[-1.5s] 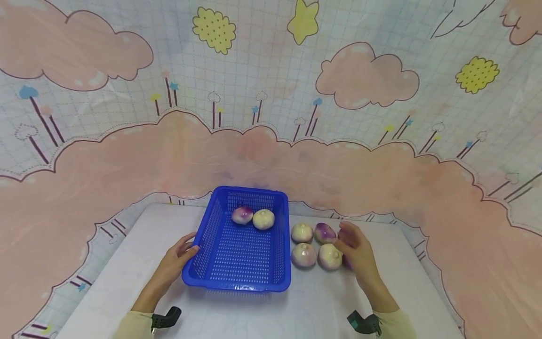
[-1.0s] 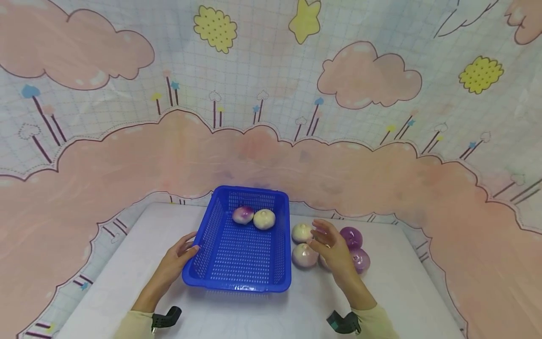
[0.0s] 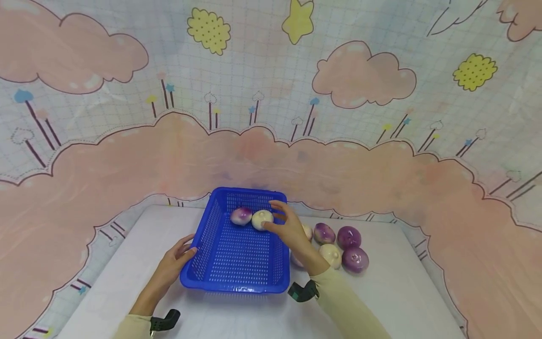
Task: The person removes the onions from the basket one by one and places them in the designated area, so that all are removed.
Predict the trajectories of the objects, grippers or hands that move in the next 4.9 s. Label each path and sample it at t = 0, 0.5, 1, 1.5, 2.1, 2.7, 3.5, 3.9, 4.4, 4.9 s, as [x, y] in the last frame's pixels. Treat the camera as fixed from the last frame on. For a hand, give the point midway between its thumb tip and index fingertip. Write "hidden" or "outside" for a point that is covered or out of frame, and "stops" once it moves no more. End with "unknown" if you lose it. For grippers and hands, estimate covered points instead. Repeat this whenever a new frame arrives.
purple and white onion: [241, 217] [241, 217] [241, 217] [241, 217] [236, 217] [230, 221] [230, 218] [230, 213] [241, 212] [255, 220]
right hand: [260, 212] [244, 205] [235, 205] [234, 209] [228, 210] [223, 217] [223, 216] [222, 212] [233, 212] [248, 219]

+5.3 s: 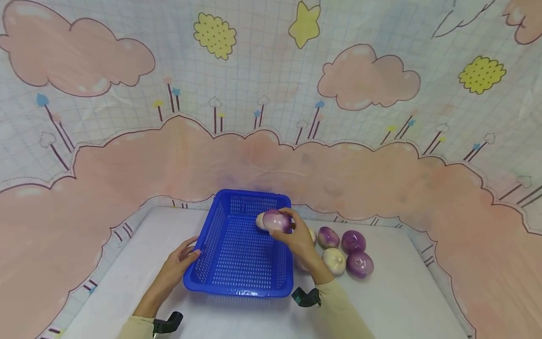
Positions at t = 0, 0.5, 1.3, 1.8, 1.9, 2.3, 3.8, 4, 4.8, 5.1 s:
purple and white onion: [276, 222] [301, 222] [330, 242] [321, 262] [318, 266] [311, 280] [310, 287] stops
right hand: [270, 221] [295, 222] [324, 241] [315, 261] [312, 265] [305, 279] [316, 269] [312, 255] [289, 229] [280, 222]

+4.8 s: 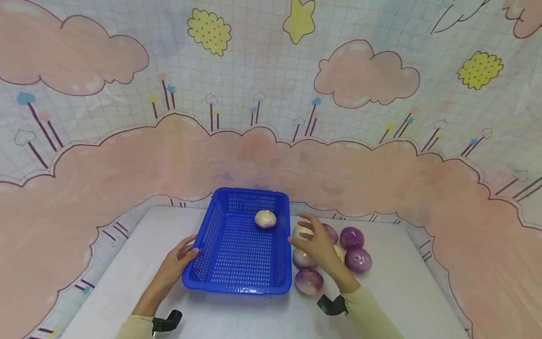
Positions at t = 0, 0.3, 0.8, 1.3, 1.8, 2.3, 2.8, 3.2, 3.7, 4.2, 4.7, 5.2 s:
pale white onion: [265, 219] [265, 219] [265, 219] [265, 219] [265, 219] [263, 220] [261, 222] [257, 224] [251, 221] [254, 224] [264, 226] [280, 232]
right hand: [288, 225] [278, 218] [263, 209] [252, 215] [252, 218] [249, 216] [248, 222] [248, 225] [241, 223] [243, 226] [253, 228] [270, 232]

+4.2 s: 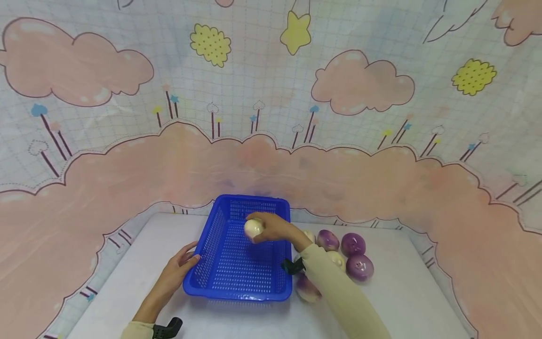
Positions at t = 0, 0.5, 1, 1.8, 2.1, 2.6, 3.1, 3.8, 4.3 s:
pale white onion: [254, 229] [264, 231] [280, 236] [310, 249] [318, 255] [332, 267] [341, 282] [342, 291] hidden
right hand: [244, 231] [254, 233] [270, 236] [299, 248] [307, 253] [322, 266] [331, 280] [333, 291] unknown

